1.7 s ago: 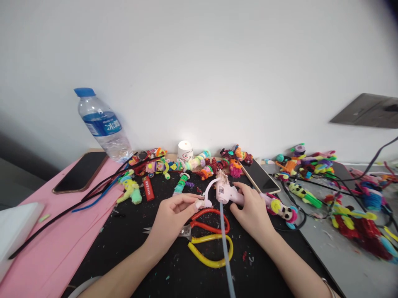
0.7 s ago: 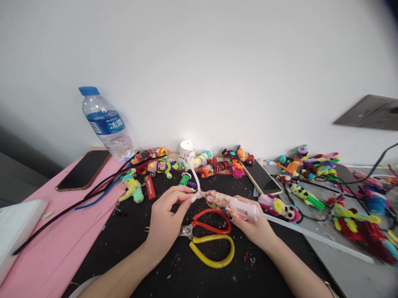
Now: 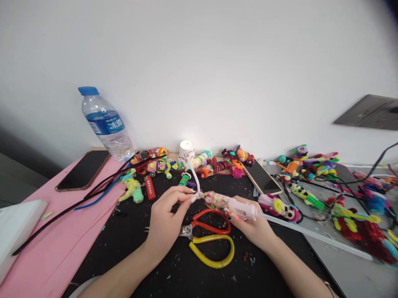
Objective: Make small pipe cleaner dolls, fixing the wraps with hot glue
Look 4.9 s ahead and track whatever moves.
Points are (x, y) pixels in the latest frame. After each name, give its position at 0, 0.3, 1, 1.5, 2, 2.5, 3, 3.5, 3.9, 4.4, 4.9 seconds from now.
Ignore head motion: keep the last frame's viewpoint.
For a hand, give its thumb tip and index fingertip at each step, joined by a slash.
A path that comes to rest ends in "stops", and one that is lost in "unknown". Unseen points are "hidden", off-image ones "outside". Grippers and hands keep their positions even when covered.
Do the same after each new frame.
pale pink hot glue gun: (233, 206) (233, 206) (232, 208) (229, 211) (231, 207) (232, 205) (234, 205) (235, 204) (234, 205) (241, 197) (229, 189)
right hand: (225, 213)/(224, 211) (226, 215)/(227, 213) (225, 215)/(226, 216) (223, 217)/(230, 222) (226, 216)/(230, 218) (226, 213)/(225, 210) (227, 213)/(226, 210) (227, 209)/(223, 203) (227, 211)/(226, 211) (233, 203)/(231, 200) (239, 201)/(236, 186)

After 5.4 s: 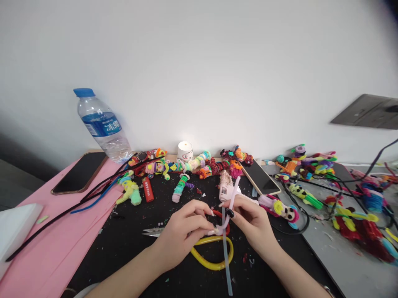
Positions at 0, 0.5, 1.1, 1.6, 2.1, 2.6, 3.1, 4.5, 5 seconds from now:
small doll with pale pink pipe cleaner: (218, 229) (209, 220) (209, 222) (207, 218) (206, 215) (204, 212) (204, 209) (211, 213) (211, 206)
left hand: (208, 225)/(215, 234) (201, 213)/(201, 225) (204, 217)/(202, 227) (202, 216)/(200, 226) (199, 212)/(195, 223) (199, 209)/(194, 223) (199, 206)/(194, 222) (211, 218)/(204, 229) (208, 211)/(210, 226)
right hand: (228, 211)/(222, 208) (227, 212)/(223, 216) (225, 212)/(220, 217) (223, 213)/(218, 214) (221, 214)/(218, 217) (221, 220)/(218, 224) (219, 226)/(216, 232) (223, 217)/(224, 224) (226, 215)/(227, 222)

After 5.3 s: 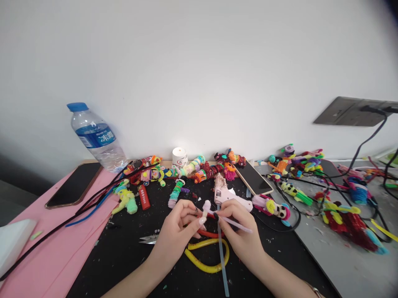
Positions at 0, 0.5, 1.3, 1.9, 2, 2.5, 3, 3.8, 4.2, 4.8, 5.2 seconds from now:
small doll with pale pink pipe cleaner: (206, 209) (204, 212) (203, 212) (207, 216) (209, 219) (198, 205) (195, 203) (195, 202) (194, 200) (188, 194) (187, 193)
orange and dark red pipe cleaner doll: (231, 157) (231, 157) (231, 157) (231, 157) (231, 157) (231, 157) (231, 157) (231, 156) (212, 156) stops
left hand: (204, 216)/(196, 212) (206, 217)/(191, 217) (201, 216)/(202, 211) (198, 222)/(209, 221) (200, 226)/(213, 224) (194, 211)/(199, 210) (190, 207)/(194, 207) (189, 207)/(194, 207) (188, 207)/(193, 205) (183, 200)/(187, 198) (183, 199)/(186, 198)
right hand: (220, 216)/(219, 222) (217, 220)/(215, 224) (217, 219)/(214, 225) (218, 221)/(215, 228) (220, 221)/(217, 228) (237, 189)/(238, 177) (244, 179)/(253, 166) (235, 161)/(228, 153) (218, 163)/(212, 155) (241, 198)/(235, 185) (237, 205)/(230, 187)

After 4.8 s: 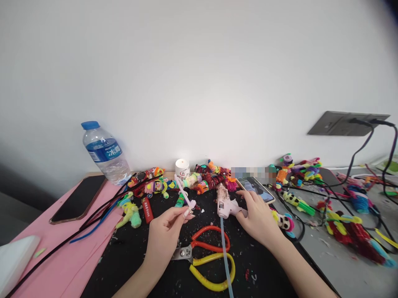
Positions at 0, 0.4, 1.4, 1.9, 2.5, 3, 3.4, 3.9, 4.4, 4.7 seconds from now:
pale pink hot glue gun: (226, 204) (225, 204) (227, 221) (226, 220) (226, 221) (228, 214) (227, 206) stops
small doll with pale pink pipe cleaner: (192, 206) (191, 205) (197, 213) (196, 211) (196, 210) (189, 206) (190, 206) (216, 235) (209, 226) (207, 223)
left hand: (187, 212)/(191, 210) (187, 211)/(190, 210) (195, 216)/(197, 215) (194, 215)/(195, 215) (193, 214)/(195, 214) (187, 209)/(188, 209) (187, 212)/(189, 211) (205, 246)/(216, 248) (207, 228)/(206, 232) (206, 224)/(204, 227)
right hand: (244, 209)/(238, 195) (240, 216)/(233, 198) (226, 229)/(229, 235) (226, 229)/(229, 236) (226, 230)/(230, 237) (230, 220)/(225, 218) (245, 218)/(229, 201) (221, 238)/(216, 226) (226, 230)/(221, 232) (226, 232)/(220, 234)

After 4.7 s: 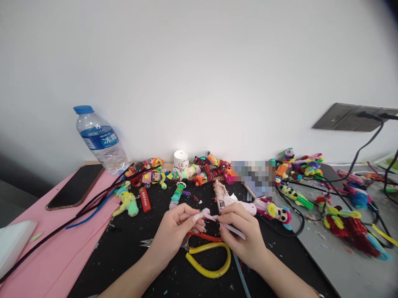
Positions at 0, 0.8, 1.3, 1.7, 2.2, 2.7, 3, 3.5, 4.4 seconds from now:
small doll with pale pink pipe cleaner: (205, 214) (203, 211) (207, 217) (210, 222) (207, 212) (208, 211) (205, 215) stops
left hand: (203, 214)/(201, 217) (200, 213)/(195, 215) (203, 219)/(198, 220) (206, 224)/(200, 225) (203, 214)/(200, 214) (199, 219)/(199, 213) (195, 220)/(201, 219) (202, 222)/(205, 216) (199, 222)/(207, 222)
right hand: (223, 223)/(217, 224) (217, 225)/(210, 228) (217, 225)/(209, 228) (217, 225)/(211, 232) (221, 217)/(216, 220) (218, 221)/(214, 224) (216, 223)/(211, 227) (217, 223)/(214, 227) (214, 228)/(209, 232)

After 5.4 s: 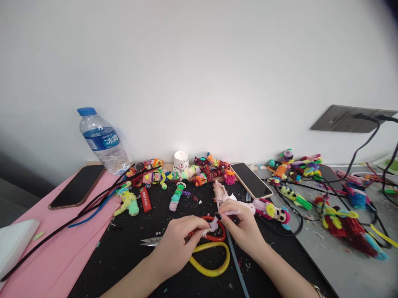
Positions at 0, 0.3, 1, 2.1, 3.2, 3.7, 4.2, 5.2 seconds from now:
pale pink hot glue gun: (223, 195) (223, 195) (223, 195) (224, 201) (223, 213) (223, 213) (222, 213) (224, 198)
small doll with pale pink pipe cleaner: (212, 226) (209, 225) (209, 222) (194, 202) stops
left hand: (204, 229)/(212, 233) (204, 228)/(206, 227) (200, 227)/(205, 231) (188, 207)/(188, 207) stops
right hand: (219, 212)/(218, 222) (216, 219)/(214, 222) (214, 217)/(218, 226) (239, 211)/(229, 195) (219, 218)/(230, 225) (219, 219)/(228, 225) (219, 220)/(229, 226) (237, 207)/(231, 191)

